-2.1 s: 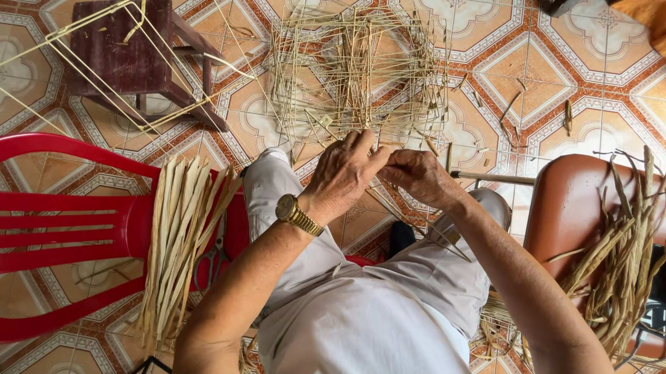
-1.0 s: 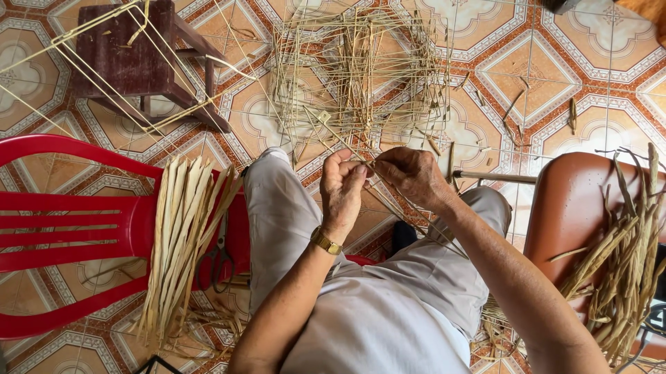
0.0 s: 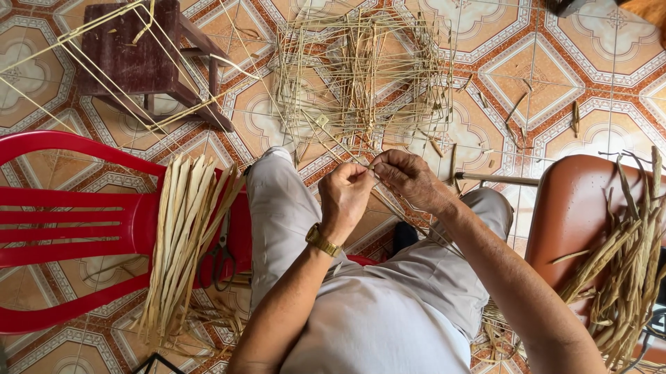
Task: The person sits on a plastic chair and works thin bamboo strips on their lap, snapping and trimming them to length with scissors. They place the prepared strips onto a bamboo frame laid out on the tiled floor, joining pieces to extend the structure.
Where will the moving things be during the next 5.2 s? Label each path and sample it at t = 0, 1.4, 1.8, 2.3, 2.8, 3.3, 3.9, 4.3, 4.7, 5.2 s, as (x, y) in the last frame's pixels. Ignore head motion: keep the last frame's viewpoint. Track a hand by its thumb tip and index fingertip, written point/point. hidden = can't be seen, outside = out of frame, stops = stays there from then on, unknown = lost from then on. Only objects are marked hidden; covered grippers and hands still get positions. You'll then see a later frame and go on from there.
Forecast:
left hand: (368, 173)/(366, 174) (364, 176)/(355, 167) (364, 174)/(363, 176) (362, 170)/(355, 162) (360, 169)/(362, 165) (361, 166)/(367, 171) (365, 166)/(372, 175) (367, 167)/(374, 170) (370, 167)/(382, 169) (379, 174)/(392, 169)
right hand: (377, 167)/(373, 173) (379, 168)/(379, 174) (377, 168)/(376, 175) (379, 166)/(379, 172) (380, 163)/(380, 172) (386, 163)/(384, 173) (387, 181)/(392, 174) (383, 178)/(385, 172) (381, 169)/(386, 171) (395, 187)/(397, 183)

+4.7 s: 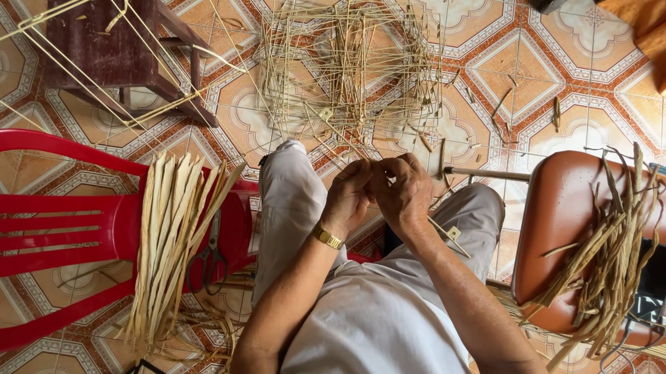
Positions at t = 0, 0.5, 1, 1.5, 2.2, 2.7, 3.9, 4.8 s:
thin rectangular fiber-wrapped frame: (380, 181) (386, 183) (384, 187) (385, 192) (388, 196) (389, 193) (386, 187) (389, 197)
left hand: (363, 164)/(375, 166) (374, 171)/(387, 166) (369, 174)/(374, 175) (366, 189)/(370, 187) (365, 190)/(365, 195) (371, 189)/(367, 191) (311, 187)/(301, 170) (219, 269)/(214, 265)
right hand: (375, 166)/(381, 168) (390, 184)/(392, 180) (380, 184)/(386, 184) (387, 191)/(393, 199) (391, 198)/(397, 200) (392, 190)/(397, 192) (390, 190)/(391, 184) (392, 177)/(395, 176)

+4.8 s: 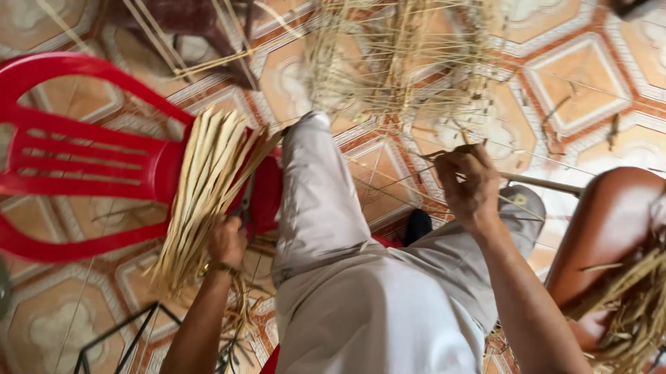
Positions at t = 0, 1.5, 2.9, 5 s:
dark-handled scissors: (243, 211) (397, 198) (324, 182) outside
thin rectangular fiber-wrapped frame: (432, 182) (445, 165) (429, 17) hidden
thin rectangular fiber-wrapped frame: (198, 21) (198, 21) (198, 21) (171, 10)
left hand: (241, 232)/(237, 227) (393, 218)/(404, 209) (331, 211)/(333, 191) outside
right hand: (439, 161)/(443, 160) (436, 147)/(437, 149) (571, 31)/(562, 29) (514, 103)/(513, 100)

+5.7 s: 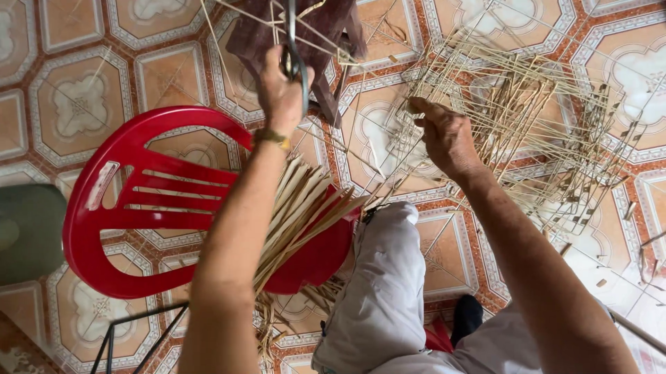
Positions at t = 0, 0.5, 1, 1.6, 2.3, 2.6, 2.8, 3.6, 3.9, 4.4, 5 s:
dark-handled scissors: (292, 50) (263, 72) (219, 70) (288, 34) (431, 346) outside (381, 346) outside outside outside outside
thin rectangular fiber-wrapped frame: (312, 83) (344, 99) (413, 114) (577, 234) (578, 236) (493, 254) (460, 276) (465, 301) (487, 302) (486, 297) (484, 279)
thin rectangular fiber-wrapped frame: (276, 62) (255, 66) (219, 67) (275, 30) (289, 96) stops
left hand: (309, 69)/(287, 51) (284, 60)/(263, 56) (237, 47)/(219, 46) (293, 6)/(294, 6) (380, 280)/(384, 260) (390, 335)/(394, 302) (371, 323)/(368, 296) (366, 352)/(376, 331) (350, 372)/(378, 358) (361, 336)/(385, 327) (378, 326)/(391, 323)
right hand: (424, 115)/(408, 98) (432, 116)/(420, 99) (626, 134)/(602, 114) outside outside outside outside (474, 363)/(476, 357) (481, 365)/(487, 365) (483, 371)/(490, 372) (485, 358)/(492, 362)

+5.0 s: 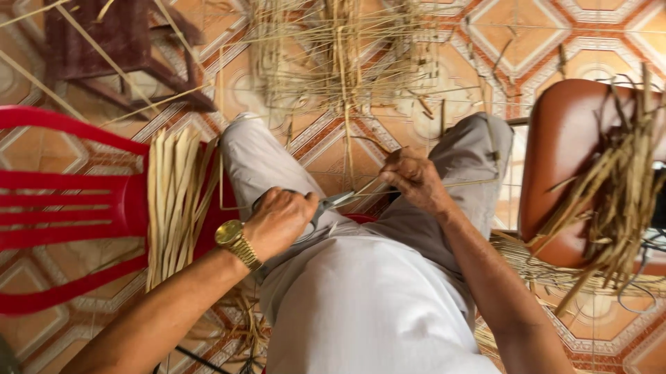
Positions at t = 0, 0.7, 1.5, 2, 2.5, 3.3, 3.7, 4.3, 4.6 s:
dark-handled scissors: (324, 205) (327, 207) (331, 189) (320, 184) (236, 147) (201, 204) (197, 221) stops
thin rectangular fiber-wrapped frame: (349, 119) (349, 122) (346, 126) (339, 108) (355, 129) (381, 165) (348, 122) (340, 117) (339, 140)
flat dried tan strip: hidden hidden hidden hidden hidden hidden hidden (603, 205) (618, 197)
left hand: (297, 208)/(307, 200) (301, 215)/(308, 205) (324, 211)/(320, 183) (308, 196)/(309, 173) (266, 154)/(232, 134) (213, 219)/(197, 215) (364, 156)/(332, 124) (349, 169)/(327, 137) (337, 161)/(314, 132)
right hand: (384, 176)/(393, 177) (382, 177)/(386, 175) (535, 109)/(566, 93) (496, 51)/(486, 53) unknown

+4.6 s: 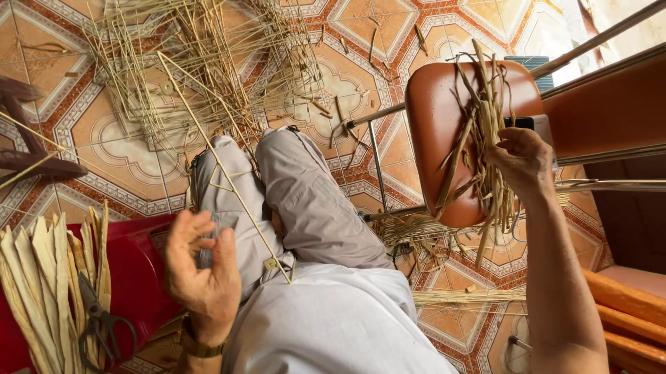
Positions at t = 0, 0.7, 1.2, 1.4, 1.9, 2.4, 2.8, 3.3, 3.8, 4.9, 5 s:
dark-handled scissors: (97, 317) (97, 317) (97, 317) (97, 317) (97, 317) (97, 317) (97, 317) (97, 317) (107, 317) (100, 341) (84, 352)
flat dried tan strip: (495, 158) (329, 202) (308, 227) (295, 220) (223, 195) (222, 213) (267, 240) (271, 261) (289, 221) (267, 168) (259, 183)
left hand: (230, 231)/(192, 211) (309, 182)/(311, 182) (269, 183)/(288, 186) (248, 167)/(266, 170) (101, 112)/(121, 111) (128, 166)/(152, 157) (213, 205)/(232, 205) (147, 195)/(137, 187) (123, 329)/(118, 330) (115, 360)/(111, 354) (111, 358)/(95, 356)
right hand: (491, 149)/(496, 143) (320, 189)/(312, 195) (290, 198)/(284, 209) (282, 206)/(279, 218) (298, 249)/(298, 256) (253, 197)/(241, 171) (231, 215)/(229, 218) (246, 243)/(249, 248) (274, 218)/(263, 210) (246, 137)/(241, 140) (241, 158)/(238, 161)

